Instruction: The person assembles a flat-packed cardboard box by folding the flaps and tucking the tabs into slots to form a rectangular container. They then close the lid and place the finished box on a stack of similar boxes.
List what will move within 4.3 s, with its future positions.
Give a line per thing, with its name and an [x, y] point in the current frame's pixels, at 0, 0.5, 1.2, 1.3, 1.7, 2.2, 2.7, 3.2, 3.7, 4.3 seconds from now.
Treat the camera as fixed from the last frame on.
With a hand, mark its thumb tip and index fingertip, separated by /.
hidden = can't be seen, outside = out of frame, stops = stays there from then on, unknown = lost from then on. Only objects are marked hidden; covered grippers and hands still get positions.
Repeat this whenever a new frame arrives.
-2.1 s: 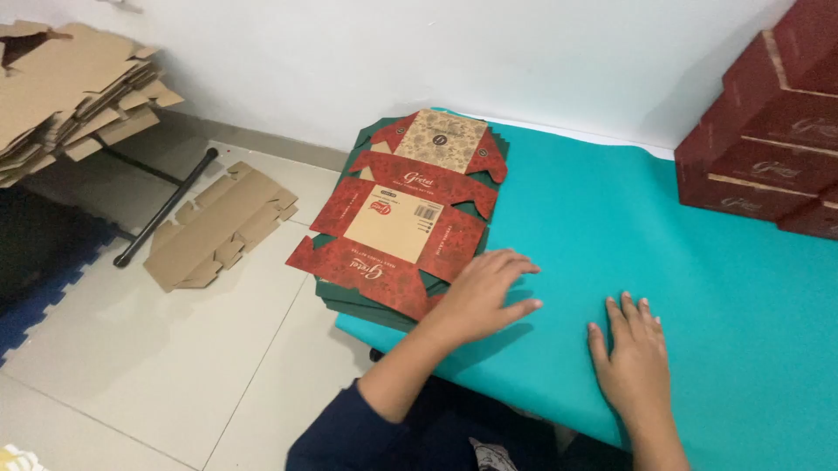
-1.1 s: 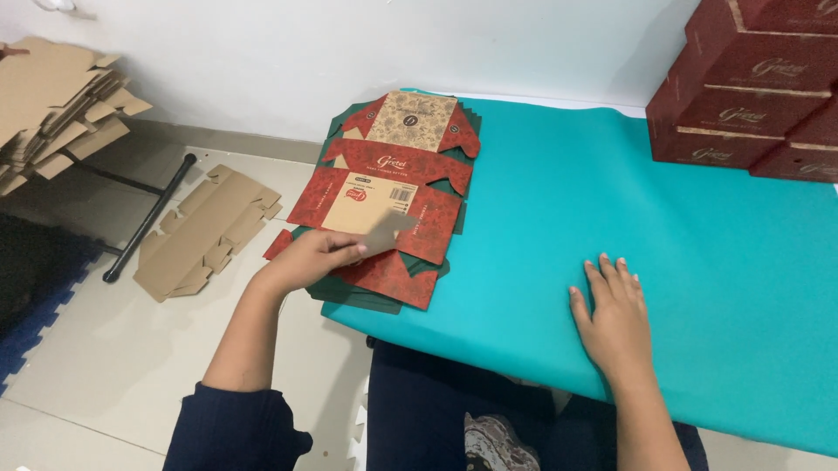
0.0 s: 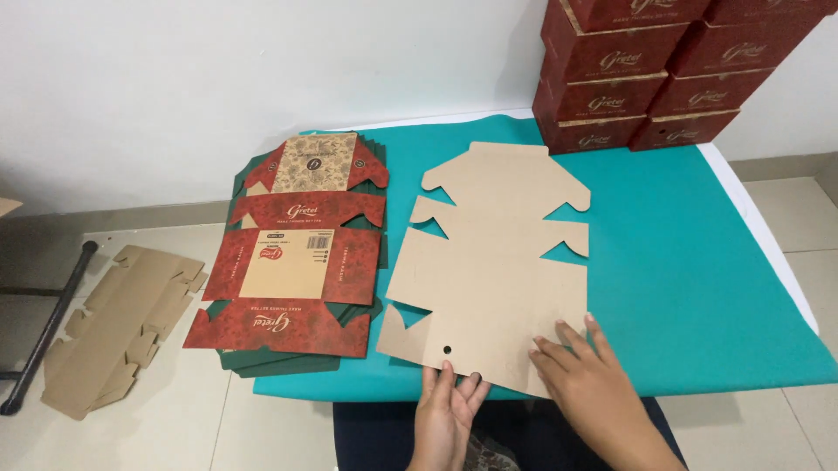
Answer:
red and tan cardboard box blank: [491, 262] [513, 265] [509, 250] [507, 250] [507, 250] [512, 266] [514, 267] [517, 273] [526, 295] [525, 281]
left hand: [447, 363]/[437, 340] [498, 427]/[516, 422] [532, 404]/[495, 324] [531, 409]/[495, 329] [521, 387]/[489, 304] [512, 390]/[496, 330] [518, 411]/[498, 332] [512, 395]/[497, 333] [549, 420]/[528, 349] [541, 391]/[506, 316]
right hand: [541, 373]/[532, 353] [549, 390]/[525, 361] [497, 353]/[500, 304] [504, 363]/[508, 312] [495, 341]/[495, 297] [496, 380]/[494, 328] [561, 364]/[579, 320] [538, 361]/[527, 335] [578, 331]/[561, 317] [529, 291]/[522, 266]

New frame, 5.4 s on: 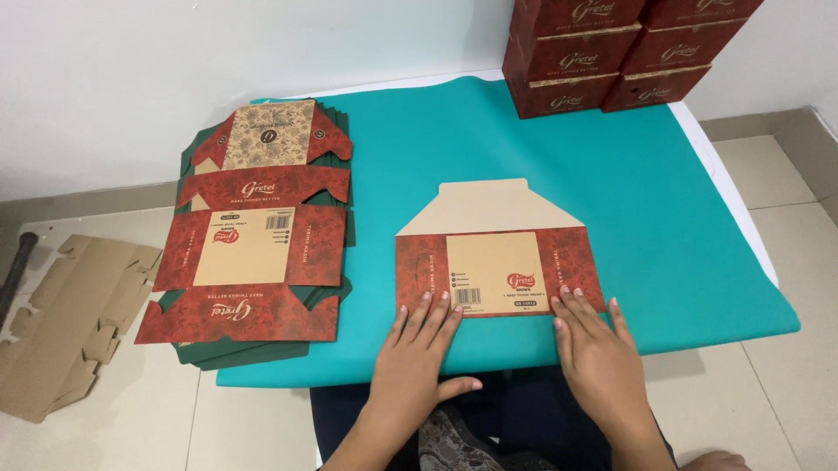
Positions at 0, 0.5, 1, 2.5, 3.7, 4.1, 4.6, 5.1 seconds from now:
red and tan cardboard box blank: [495, 255] [493, 255] [493, 255] [474, 228] [497, 247] [494, 246] [496, 243] [606, 153]
left hand: [480, 385]/[461, 306] [483, 378]/[463, 306] [453, 324]/[422, 257] [416, 251]/[370, 214] [494, 367]/[484, 311] [507, 381]/[478, 308] [506, 371]/[479, 308] [464, 337]/[449, 280]
right hand: [558, 324]/[554, 296] [537, 247]/[541, 217] [533, 249]/[536, 221] [488, 330]/[481, 279] [490, 347]/[488, 316] [567, 324]/[562, 305] [589, 209]/[595, 219] [714, 178]/[719, 165]

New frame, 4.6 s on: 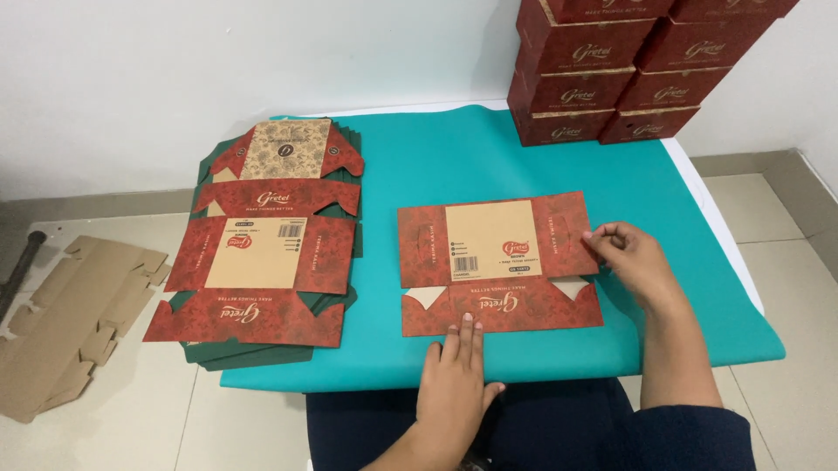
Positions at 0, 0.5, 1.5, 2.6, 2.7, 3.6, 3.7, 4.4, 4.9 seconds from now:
red and tan cardboard box blank: [498, 262] [602, 182] [525, 264] [518, 264] [516, 263] [517, 262] [516, 262] [514, 251] [525, 260]
left hand: [502, 386]/[479, 324] [465, 348]/[452, 292] [411, 334]/[426, 298] [420, 354]/[420, 313] [427, 353]/[420, 314] [434, 357]/[419, 312] [429, 352]/[418, 314] [472, 363]/[433, 314] [479, 388]/[436, 315]
right hand: [586, 234]/[591, 244] [700, 210]/[705, 199] [479, 361]/[495, 316] [433, 343]/[429, 331] [434, 341]/[429, 324] [436, 346]/[426, 317] [430, 348]/[425, 317] [485, 330]/[484, 316] [491, 280]/[490, 256]

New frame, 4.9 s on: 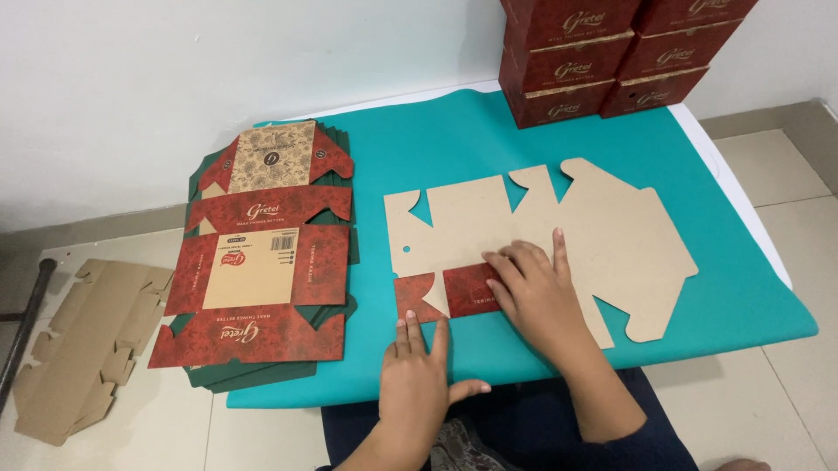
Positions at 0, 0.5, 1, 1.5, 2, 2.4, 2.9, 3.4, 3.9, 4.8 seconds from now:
left hand: [489, 390]/[439, 318] [484, 386]/[451, 315] [488, 371]/[449, 315] [473, 373]/[448, 320] [532, 390]/[500, 301] [554, 370]/[528, 290] [558, 379]/[539, 300] [560, 381]/[545, 308] [552, 374]/[545, 304] [568, 367]/[551, 280]
right hand: [491, 280]/[488, 255] [461, 339]/[464, 320] [527, 311]/[529, 310] [466, 330]/[465, 317] [528, 322]/[527, 301] [549, 368]/[554, 306] [574, 288]/[605, 228] [560, 323]/[555, 307] [554, 324]/[550, 308] [566, 330]/[569, 314]

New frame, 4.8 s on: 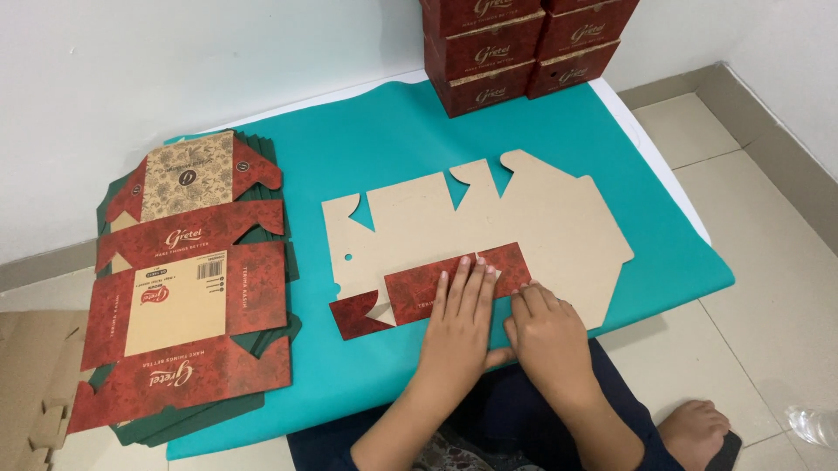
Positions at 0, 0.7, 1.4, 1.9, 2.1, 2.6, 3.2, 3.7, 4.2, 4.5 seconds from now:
red and tan cardboard box blank: [469, 243] [472, 241] [469, 241] [469, 243] [468, 243] [472, 236] [448, 227] [421, 241] stops
left hand: [520, 352]/[492, 269] [564, 361]/[527, 276] [556, 356]/[537, 281] [555, 356]/[536, 280] [554, 355]/[539, 280] [549, 373]/[536, 287] [435, 321]/[410, 281] [388, 384]/[396, 360] [417, 405]/[396, 373] [427, 409]/[395, 372]
right hand: [515, 315]/[516, 299] [580, 271]/[612, 225] [558, 308]/[545, 287] [612, 280]/[596, 269] [557, 296]/[544, 285] [630, 252]/[617, 226] [490, 358]/[482, 352] [416, 378]/[413, 375] [412, 387]/[402, 369] [416, 387]/[408, 375]

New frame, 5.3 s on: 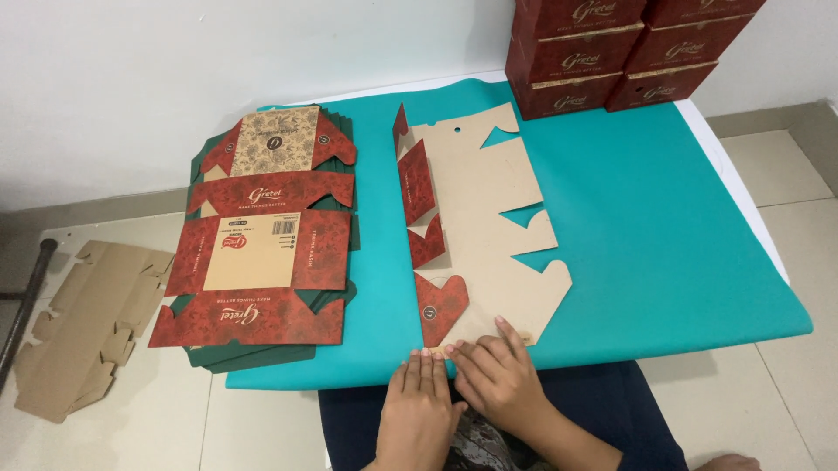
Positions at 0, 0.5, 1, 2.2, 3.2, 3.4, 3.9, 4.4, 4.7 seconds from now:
red and tan cardboard box blank: [479, 235] [482, 234] [483, 242] [559, 246] [570, 253] stops
left hand: [463, 411]/[439, 354] [478, 390]/[463, 326] [453, 391]/[470, 358] [450, 303]/[427, 259] [456, 314]/[450, 302] [451, 312]/[446, 303] [456, 303]/[457, 307] [481, 308]/[461, 306] [497, 322]/[476, 288]
right hand: [458, 365]/[449, 351] [526, 353]/[516, 346] [554, 338]/[540, 309] [509, 359]/[488, 315] [480, 280]/[475, 271] [458, 307]/[452, 297] [508, 293]/[503, 286] [525, 301]/[513, 287] [511, 308]/[510, 289]

